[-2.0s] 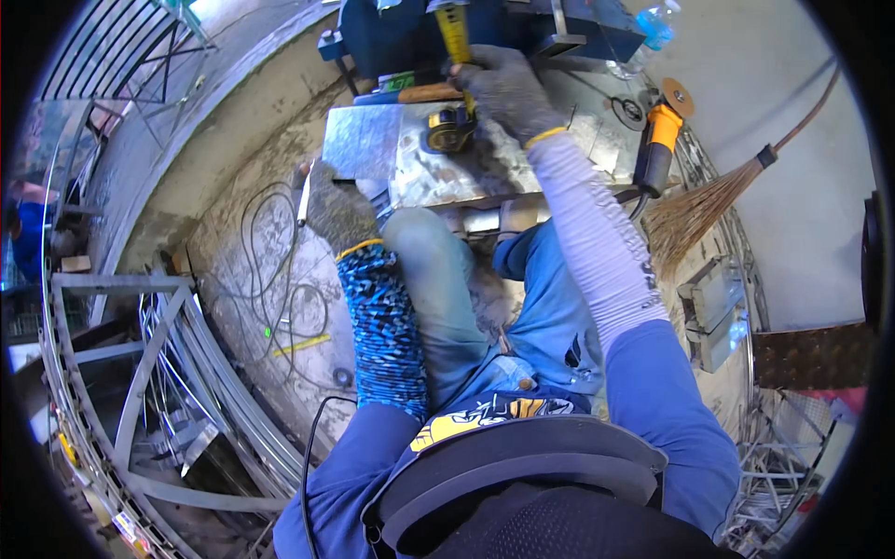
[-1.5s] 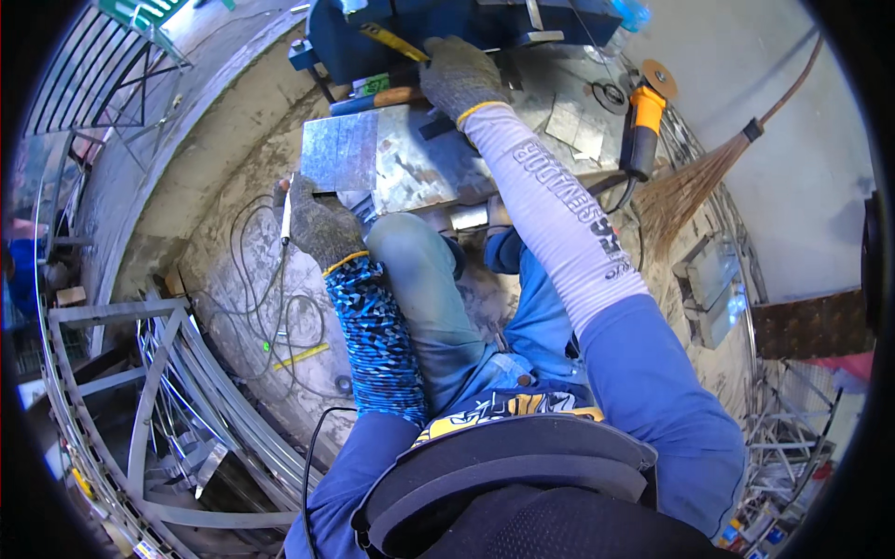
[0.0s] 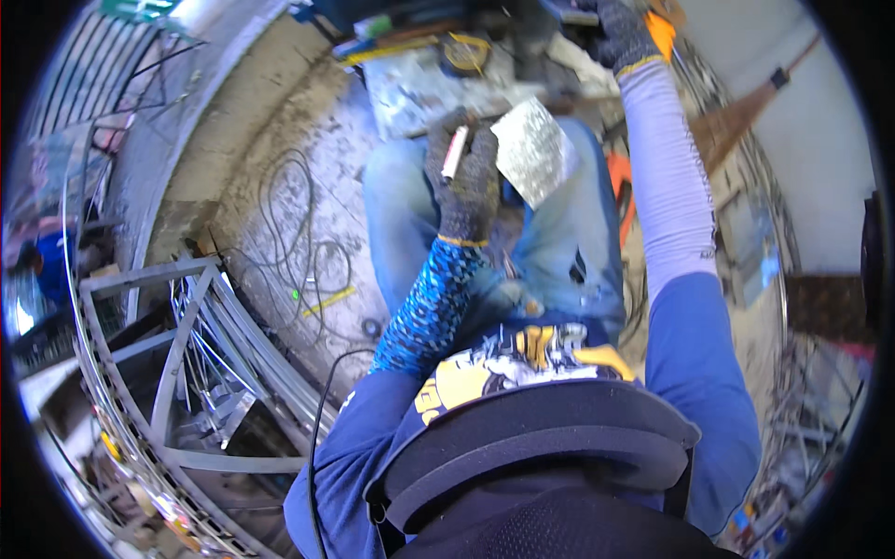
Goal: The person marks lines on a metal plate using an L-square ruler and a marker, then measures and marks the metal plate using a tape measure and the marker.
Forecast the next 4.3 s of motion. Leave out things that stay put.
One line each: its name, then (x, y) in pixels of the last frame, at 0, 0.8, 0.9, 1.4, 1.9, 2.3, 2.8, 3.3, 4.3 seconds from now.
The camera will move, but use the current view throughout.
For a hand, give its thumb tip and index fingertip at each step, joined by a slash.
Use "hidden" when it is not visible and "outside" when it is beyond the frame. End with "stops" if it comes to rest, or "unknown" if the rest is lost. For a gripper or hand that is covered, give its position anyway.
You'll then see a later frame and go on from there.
square metal plate: (533, 151) (588, 195) (588, 195) (588, 195) (588, 195) (593, 188) (565, 206) (566, 179) (574, 165)
white marker with red label: (454, 152) (481, 230) (458, 230) (438, 191) (412, 188) (554, 157) (495, 181) (487, 165) (501, 163)
steel L-square ruler: (576, 14) (632, 236) (624, 238) (604, 219) (588, 208) (587, 223) (572, 231) (572, 227) (574, 220)
left hand: (487, 132)/(467, 114) (518, 223)/(512, 202) (495, 211)/(495, 197) (482, 191)/(470, 163) (453, 192)/(452, 173) (562, 160)/(562, 129) (526, 207)/(534, 187) (521, 179)/(521, 163) (538, 168)/(530, 144)
right hand: (575, 7)/outside (677, 307)/(673, 269) (669, 306)/(664, 268) (638, 250)/(638, 232) (621, 226)/(616, 217) (616, 239)/(614, 224) (608, 228)/(616, 197) (617, 209)/(629, 168) (618, 155)/(625, 150)

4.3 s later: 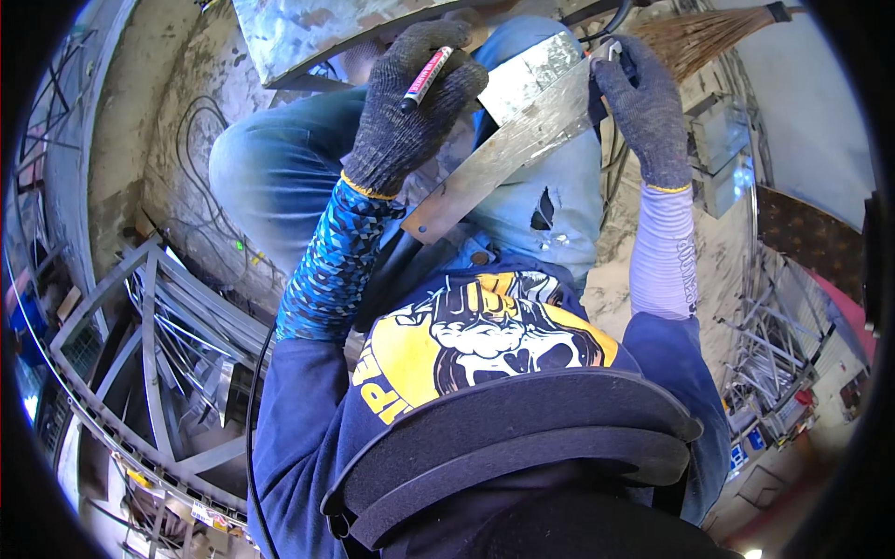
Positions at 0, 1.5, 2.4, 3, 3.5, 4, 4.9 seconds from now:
white marker with red label: (427, 78) (425, 115) stops
left hand: (481, 81)/(469, 47) (474, 102)/(462, 69) stops
right hand: (594, 60)/(603, 53) (589, 51)/(605, 27) (590, 50)/(601, 21) stops

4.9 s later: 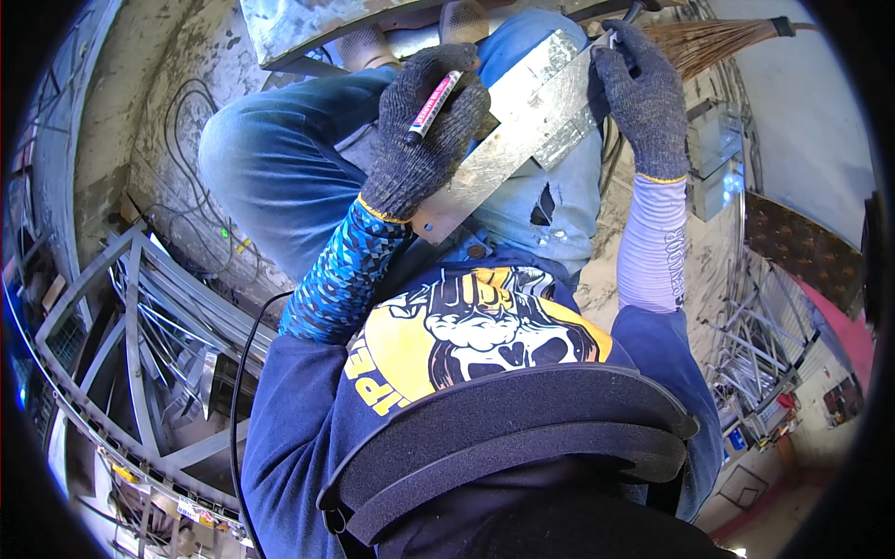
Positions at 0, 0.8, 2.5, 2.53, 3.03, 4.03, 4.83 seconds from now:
white marker with red label: (435, 105) (436, 105) (435, 105) (435, 105) (436, 105) (434, 105) (467, 23)
steel L-square ruler: (533, 133) (532, 133) (532, 132) (532, 132) (532, 132) (533, 132) (501, 138)
left hand: (484, 96)/(472, 65) (484, 97)/(473, 64) (484, 96)/(473, 63) (484, 96)/(473, 63) (482, 96)/(472, 66) (485, 96)/(473, 60) (508, 59)/(539, 33)

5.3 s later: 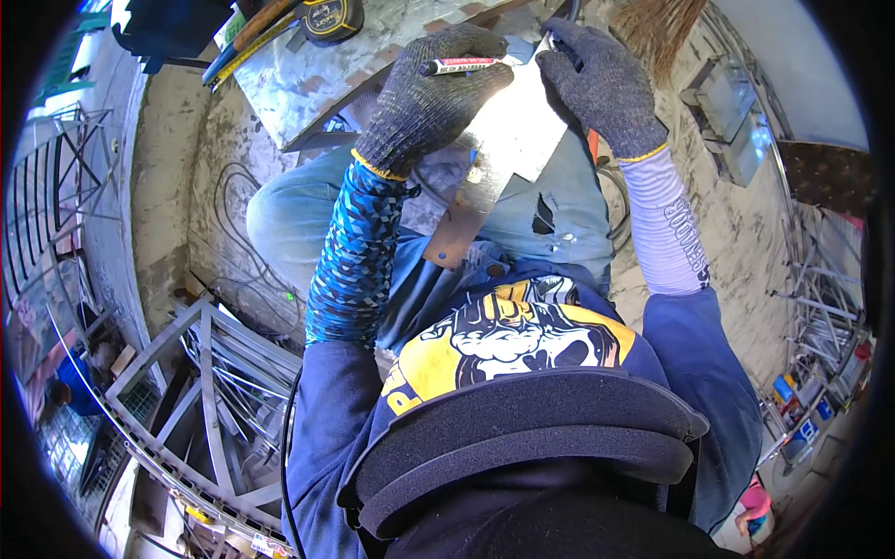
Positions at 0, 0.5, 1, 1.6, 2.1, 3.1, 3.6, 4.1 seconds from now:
square metal plate: (520, 120) (521, 119) (516, 116) (515, 113) (514, 110) (518, 104) (400, 46) (210, 134)
white marker with red label: (461, 66) (465, 65) (445, 82) (415, 138) (413, 149) (419, 116) (272, 100) (153, 242)
steel L-square ruler: (492, 165) (492, 164) (491, 168) (495, 166) (495, 163) (544, 201) (497, 200) (408, 57)
left hand: (510, 81)/(503, 57) (513, 86)/(507, 63) (488, 107)/(493, 90) (459, 160)/(453, 127) (454, 173)/(451, 141) (461, 116)/(451, 92) (322, 88)/(302, 60) (186, 214)/(168, 193)
right hand: (545, 56)/(553, 22) (545, 56)/(551, 21) (545, 54)/(550, 21) (548, 54)/(553, 21) (548, 52)/(556, 19) (603, 148)/(603, 137) (567, 151)/(564, 149) (439, 35)/(433, 41)

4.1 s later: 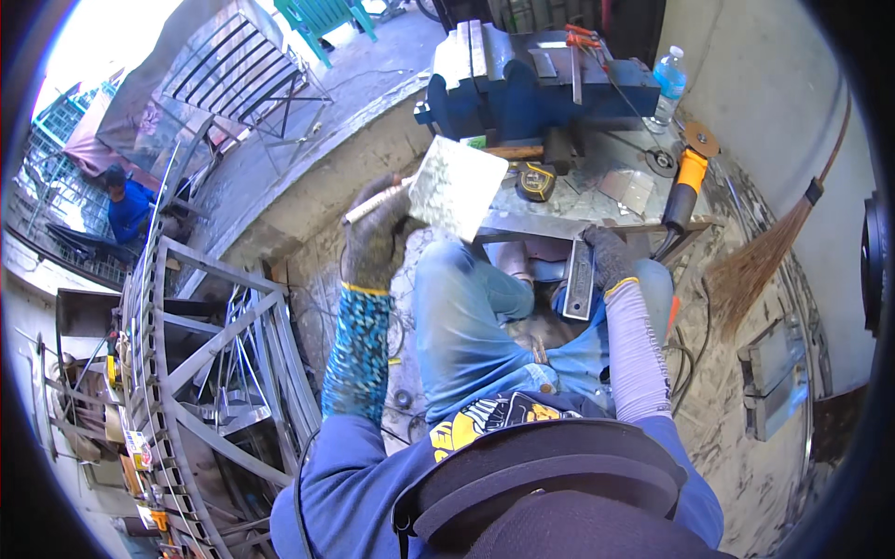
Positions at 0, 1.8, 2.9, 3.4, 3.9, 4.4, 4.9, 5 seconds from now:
square metal plate: (457, 187) (516, 223) (630, 186) (634, 196) (627, 191) (631, 191) (608, 196) (596, 201)
white marker with red label: (378, 201) (448, 218) (601, 154) (626, 173) (621, 155) (624, 153) (588, 142) (575, 148)
left hand: (411, 209)/(409, 190) (472, 218)/(469, 204) (611, 164)/(613, 133) (612, 199)/(636, 177) (606, 199)/(626, 167) (604, 203)/(623, 170) (582, 225)/(606, 164) (571, 230)/(592, 170)
right hand: (584, 230)/(578, 233) (565, 197)/(575, 182) (599, 210)/(589, 206) (670, 213)/(671, 204) (671, 212)/(671, 205) (664, 210)/(665, 202) (660, 204)/(600, 177) (650, 208)/(587, 178)

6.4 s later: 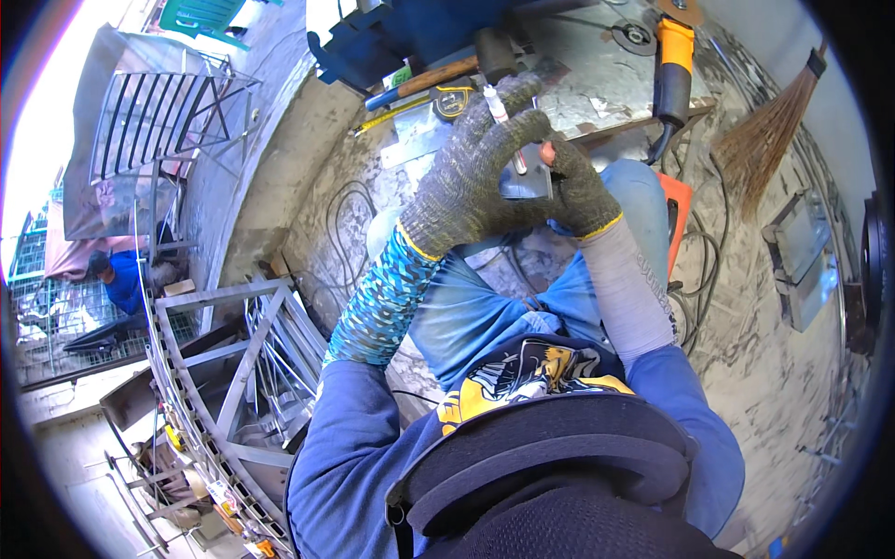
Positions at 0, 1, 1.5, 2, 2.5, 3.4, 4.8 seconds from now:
square metal plate: (527, 170) (590, 109) (606, 110) (605, 110) (574, 128) (614, 116) (586, 133)
white marker with red label: (502, 123) (428, 94) (513, 90) (500, 49) (466, 107) (487, 144) (479, 152)
stack of metal plates: (534, 176) (585, 119) (606, 115) (607, 114) (571, 131) (606, 121) (582, 135)
left hand: (542, 201)/(542, 121) (462, 124)/(442, 83) (506, 112)/(515, 98) (518, 97)/(522, 74) (509, 131)/(482, 90) (467, 153)/(467, 133) (471, 164)/(470, 139)
right hand: (546, 142)/(506, 122) (632, 100)/(575, 86) (642, 99)/(599, 90) (647, 103)/(591, 86) (638, 126)/(546, 88) (687, 117)/(582, 75) (655, 131)/(550, 94)

